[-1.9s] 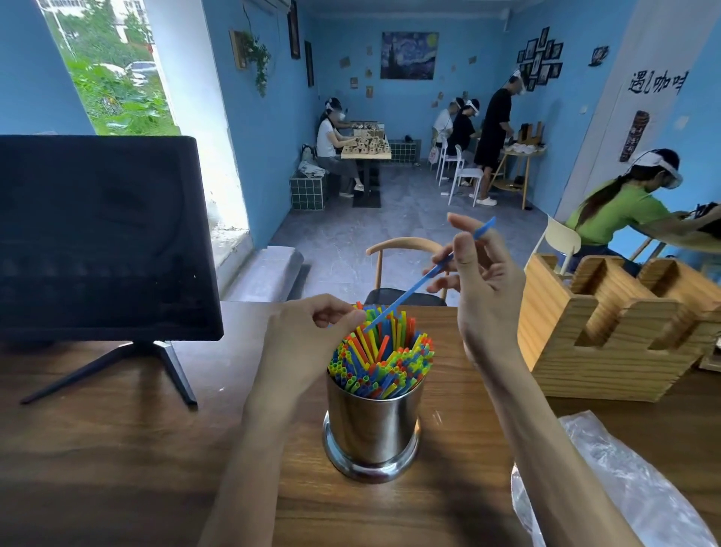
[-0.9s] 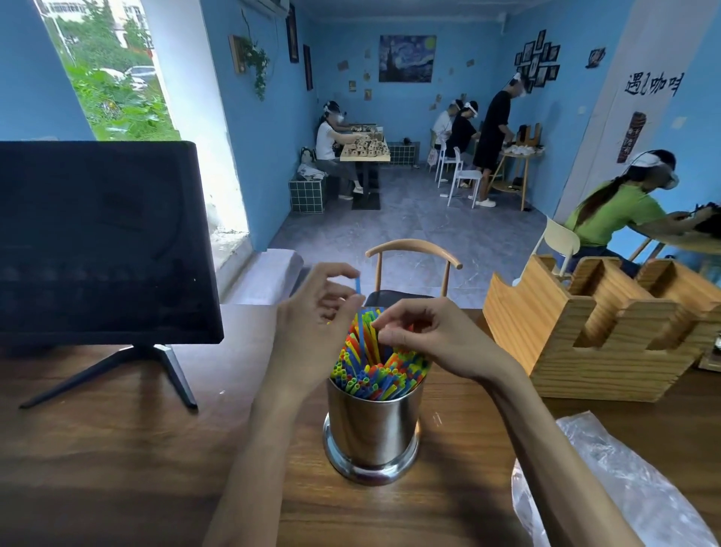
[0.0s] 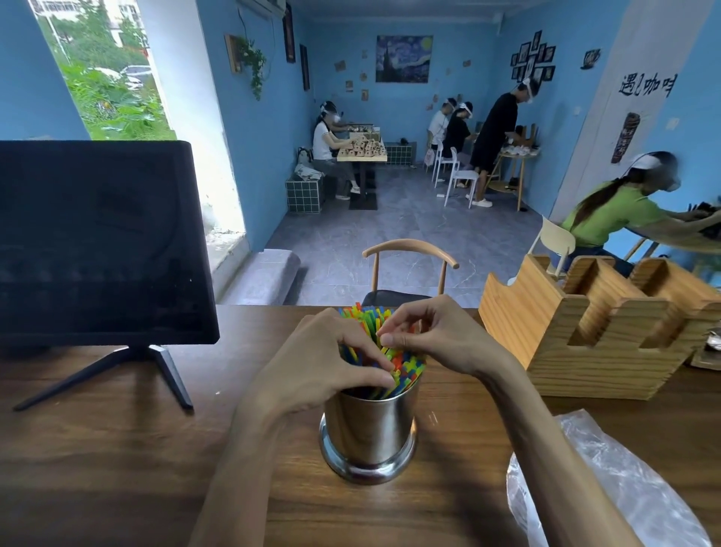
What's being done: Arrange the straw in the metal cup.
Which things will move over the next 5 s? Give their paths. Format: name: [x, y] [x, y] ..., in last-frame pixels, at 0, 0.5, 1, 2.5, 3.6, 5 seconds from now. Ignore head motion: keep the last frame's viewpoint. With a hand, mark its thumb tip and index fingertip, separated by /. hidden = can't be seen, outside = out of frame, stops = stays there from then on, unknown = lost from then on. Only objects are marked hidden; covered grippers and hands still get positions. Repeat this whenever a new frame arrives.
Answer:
blue straw: hidden [361, 286] [379, 266] hidden hidden hidden
orange straw: hidden hidden hidden hidden [344, 256] [376, 336]
green straw: hidden hidden hidden hidden [340, 259] [332, 300]
green straw: hidden hidden hidden hidden [337, 261] [325, 319]
left hand: [398, 380]/[398, 365] [302, 232]/[289, 228] [303, 264]/[297, 270] [385, 399]/[373, 372] [316, 206]/[296, 183] [292, 236]/[283, 220]
right hand: [382, 341]/[381, 337] [410, 290]/[379, 315] [463, 253]/[428, 253] [378, 324]/[369, 320] [375, 319]/[363, 313] [379, 300]/[384, 294]

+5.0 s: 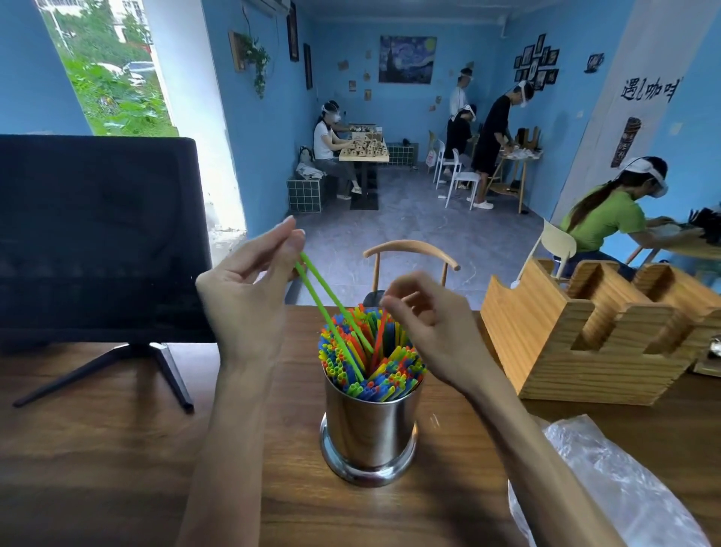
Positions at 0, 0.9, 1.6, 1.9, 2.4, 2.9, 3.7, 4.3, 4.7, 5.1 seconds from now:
green straw: [337, 301] [450, 250] hidden hidden hidden hidden hidden hidden hidden hidden
green straw: [329, 320] [316, 329] [347, 334] [341, 309] [420, 273] [381, 345] hidden hidden hidden hidden
orange straw: hidden hidden hidden hidden hidden hidden [361, 300] [365, 245] [413, 267] [406, 285]
left hand: [297, 236]/[289, 220] [280, 241]/[272, 232] [350, 284]/[339, 273] [310, 242]/[295, 243] [350, 306]/[343, 287] [347, 302]/[347, 291] [349, 260]/[352, 260] [303, 247]/[294, 252] [352, 297]/[337, 301] [356, 288]/[360, 287]
right hand: [383, 302]/[388, 295] [491, 234]/[482, 235] [375, 329]/[370, 325] [364, 338]/[357, 337] [466, 248]/[458, 248] [378, 320]/[380, 317] [383, 315]/[378, 327] [429, 280]/[410, 277] [421, 262]/[407, 263] [398, 293]/[425, 224]

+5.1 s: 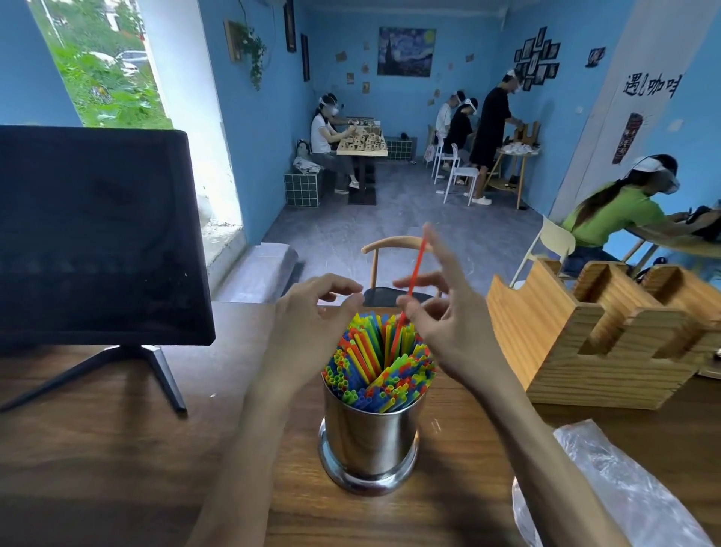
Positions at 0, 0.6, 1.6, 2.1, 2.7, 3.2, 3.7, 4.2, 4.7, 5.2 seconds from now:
yellow straw: hidden hidden [377, 265] [412, 310] hidden hidden hidden hidden hidden hidden
blue straw: hidden hidden hidden hidden hidden [355, 296] [364, 266] [450, 274] hidden hidden
left hand: [357, 291]/[362, 290] [376, 311]/[374, 314] [308, 247]/[302, 249] [369, 322]/[363, 327] [379, 304]/[380, 305] [315, 235]/[323, 234] [277, 234]/[279, 235] [353, 295]/[354, 291] [358, 313]/[358, 308] [323, 232]/[320, 226]
right hand: [402, 297]/[431, 224] [385, 329]/[382, 325] [448, 276]/[445, 274] [409, 278]/[427, 261] [385, 319]/[383, 326] [386, 311]/[385, 294] [436, 283]/[419, 276] [490, 234]/[499, 202] [386, 317]/[381, 321] [389, 309]/[380, 290]

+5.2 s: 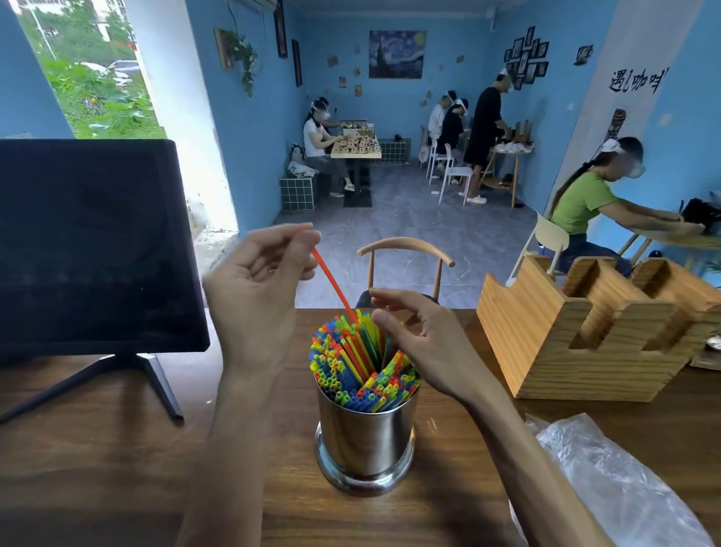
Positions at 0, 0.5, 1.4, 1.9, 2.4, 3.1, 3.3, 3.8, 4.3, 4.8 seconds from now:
orange straw: [336, 288] [347, 263] hidden hidden hidden hidden hidden hidden hidden hidden
blue straw: hidden hidden hidden hidden hidden [399, 266] [437, 276] hidden hidden hidden
left hand: [308, 237]/[305, 230] [274, 229]/[275, 224] [356, 299]/[361, 298] [384, 315]/[391, 303] [385, 310]/[387, 313] [316, 255]/[310, 270] [378, 322]/[365, 328] [379, 316]/[397, 324] [391, 305]/[395, 312] [359, 246]/[375, 245]
right hand: [377, 311]/[370, 292] [405, 290]/[386, 293] [370, 322]/[379, 336] [434, 281]/[401, 302] [428, 289]/[400, 307] [456, 264]/[448, 265] [475, 237]/[455, 240] [392, 307]/[392, 331] [437, 289]/[403, 316] [383, 314]/[379, 314]

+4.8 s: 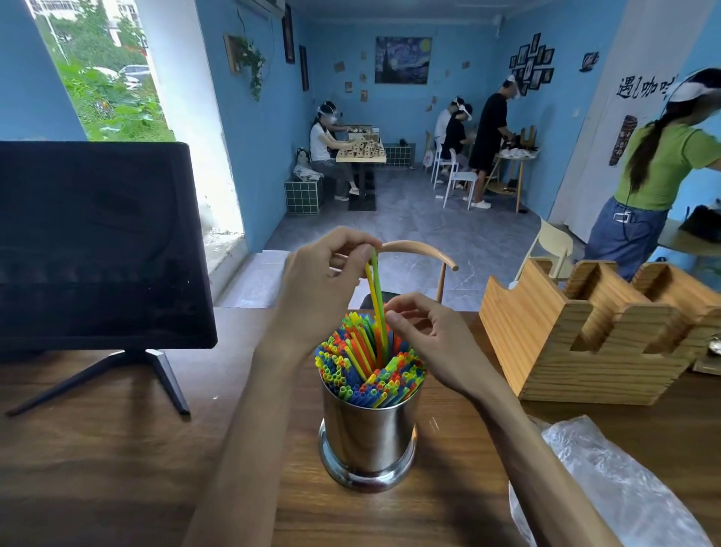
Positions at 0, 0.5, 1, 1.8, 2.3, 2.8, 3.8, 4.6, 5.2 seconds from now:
pair of green and yellow straws: [377, 299] [353, 280] [349, 274] [391, 285] [411, 297] hidden hidden hidden hidden
pair of orange and blue straws: hidden hidden hidden hidden hidden hidden [347, 273] [404, 271] [418, 262]
left hand: [366, 246]/[381, 244] [287, 209]/[302, 200] [290, 217]/[288, 215] [313, 259]/[303, 259] [337, 301]/[341, 299] [350, 309]/[349, 312] [260, 219]/[263, 210] [331, 281]/[330, 286] [340, 281]/[339, 280]
right hand: [387, 312]/[383, 312] [382, 311]/[372, 300] [387, 316]/[374, 308] [413, 297]/[411, 284] [407, 275]/[417, 237] [381, 307]/[387, 332] [390, 316]/[379, 303] [435, 258]/[429, 248] [449, 242]/[444, 228]

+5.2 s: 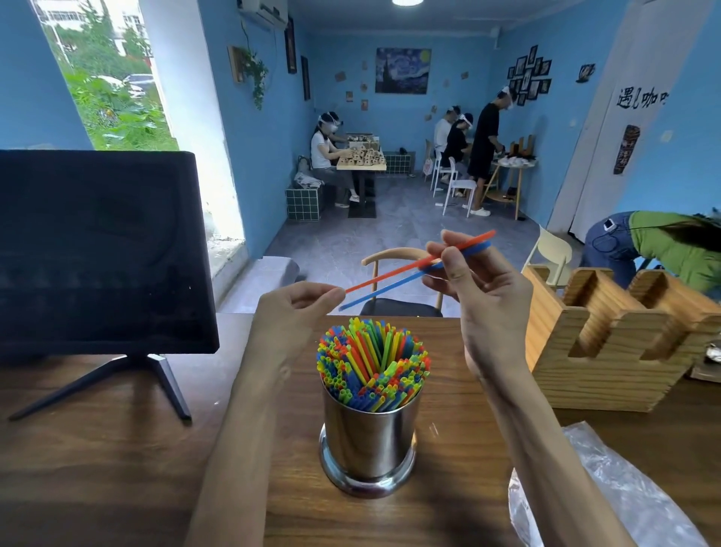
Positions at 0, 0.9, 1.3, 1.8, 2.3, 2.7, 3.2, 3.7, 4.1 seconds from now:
pair of orange and blue straws: [418, 268] [363, 298] [369, 304] [373, 330] hidden hidden hidden hidden hidden
pair of green straws: hidden hidden hidden hidden hidden hidden [358, 321] [347, 267] [397, 277]
left hand: [342, 287]/[341, 286] [358, 258]/[356, 233] [365, 262]/[370, 240] [373, 299]/[372, 307] [356, 311]/[355, 304] [364, 324]/[359, 321] [354, 293]/[357, 282] [307, 228]/[296, 209] [312, 257]/[302, 259]
right hand: [449, 249]/[444, 236] [359, 293]/[351, 286] [360, 288]/[351, 283] [368, 328]/[361, 292] [369, 328]/[363, 316] [376, 325]/[369, 321] [377, 322]/[369, 316] [381, 313]/[373, 308] [442, 283]/[436, 284]

